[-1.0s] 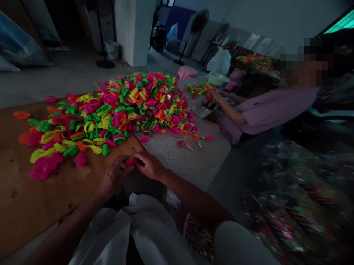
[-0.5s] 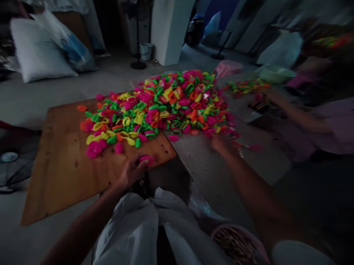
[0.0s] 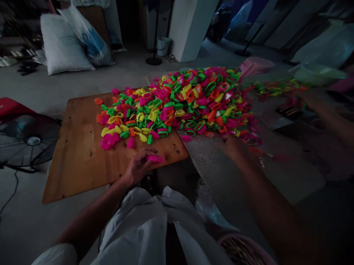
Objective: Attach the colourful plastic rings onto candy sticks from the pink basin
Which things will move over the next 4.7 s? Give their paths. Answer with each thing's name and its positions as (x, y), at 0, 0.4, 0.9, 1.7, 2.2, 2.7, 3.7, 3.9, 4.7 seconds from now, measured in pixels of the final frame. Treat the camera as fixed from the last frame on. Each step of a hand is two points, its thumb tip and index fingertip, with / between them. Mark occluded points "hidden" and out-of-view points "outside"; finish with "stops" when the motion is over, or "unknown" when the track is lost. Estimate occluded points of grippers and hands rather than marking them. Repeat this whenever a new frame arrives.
pink plastic ring: (154, 158) (157, 161) (157, 160) (158, 162) hidden hidden (157, 162) (158, 163) (160, 165)
striped candy stick: hidden (171, 156) (169, 157) (167, 157) (170, 158) (173, 162) stops
left hand: (155, 159)/(156, 157) (160, 161)/(159, 159) (159, 165)/(160, 163) (163, 168)/(162, 168) (166, 164)/(162, 167) (166, 168)/(163, 165) (161, 167)/(159, 163) (161, 167)/(161, 166) (165, 170)/(165, 168)

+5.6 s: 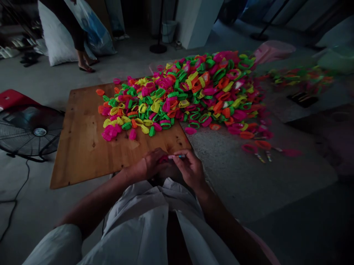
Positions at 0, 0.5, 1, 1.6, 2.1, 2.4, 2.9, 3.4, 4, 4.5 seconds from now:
pink plastic ring: (164, 158) (162, 151) (183, 150) (205, 163) (202, 160) hidden hidden hidden (212, 151) (250, 132)
striped candy stick: (176, 157) (170, 150) (191, 151) (211, 161) (211, 162) hidden hidden hidden hidden hidden
left hand: (169, 164)/(167, 161) (164, 154)/(164, 149) (186, 155)/(185, 147) (203, 162)/(200, 163) (198, 160)/(198, 163) (199, 162)/(197, 162) (201, 162)/(196, 161) (201, 162)/(195, 163) (202, 160)/(199, 157) (195, 135)/(195, 131)
right hand: (174, 157)/(174, 155) (171, 154)/(169, 149) (190, 151)/(189, 150) (211, 160)/(209, 158) (209, 161)/(207, 161) (209, 158)/(205, 158) (209, 160)/(203, 159) (207, 161)/(205, 165) (224, 154)/(219, 154) (258, 136)/(252, 134)

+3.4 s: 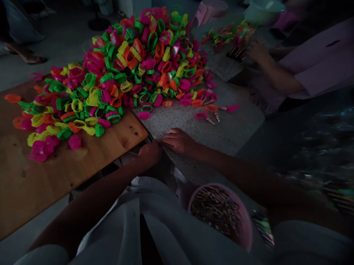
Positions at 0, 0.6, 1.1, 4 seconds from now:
pink plastic ring: hidden (167, 132) (196, 102) hidden
left hand: (160, 147)/(157, 148) (157, 145)/(155, 143) (143, 122)/(143, 117) (143, 119)/(140, 116)
right hand: (161, 145)/(163, 148) (176, 132)/(173, 133) (202, 104)/(198, 103) unknown

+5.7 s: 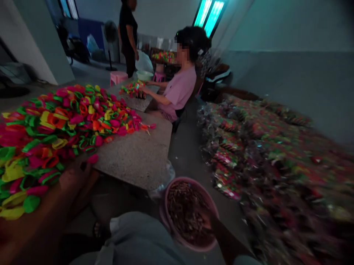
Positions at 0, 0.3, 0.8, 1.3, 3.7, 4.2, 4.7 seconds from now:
handful of candy sticks: hidden hidden (156, 146) (129, 145) stops
handful of candy sticks: hidden hidden hidden hidden hidden (156, 145) (135, 139)

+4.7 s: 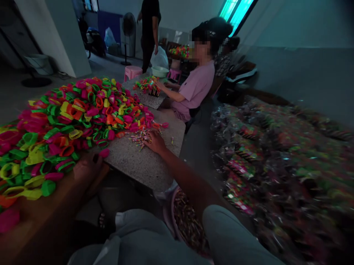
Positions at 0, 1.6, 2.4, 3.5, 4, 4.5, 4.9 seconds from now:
pink plastic ring: (104, 153) (102, 161) (107, 180) (109, 193) (110, 190) (110, 191) (110, 195)
striped candy stick: hidden hidden (109, 180) (102, 193) (106, 190) (106, 190) (108, 194)
left hand: (101, 156)/(98, 157) (96, 167)/(95, 167) (96, 195)/(99, 190) (99, 206)/(102, 196) (100, 203)/(102, 194) (101, 203)/(102, 196) (102, 206)/(101, 201)
right hand: (144, 142)/(146, 133) (155, 155)/(155, 156) (104, 182)/(107, 179) (100, 195)/(97, 193) (105, 194)/(101, 192) (103, 193)/(102, 191) (104, 199)/(100, 198)

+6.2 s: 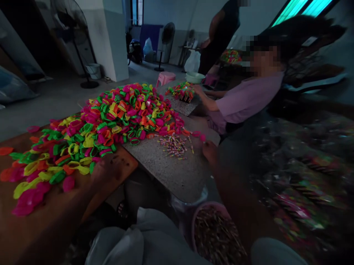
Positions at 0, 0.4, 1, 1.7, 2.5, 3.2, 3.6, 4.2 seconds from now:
orange plastic ring: hidden hidden hidden (145, 164) (141, 175) (136, 176) (138, 176) (136, 178)
striped candy stick: hidden hidden hidden (160, 161) (151, 169) (146, 170) stops
left hand: (119, 160)/(117, 156) (145, 136)/(143, 134) (152, 137)/(154, 137) (145, 170)/(142, 157) (140, 178)/(141, 166) (138, 172)/(142, 174) (139, 174)/(137, 171) (144, 183)/(141, 177)

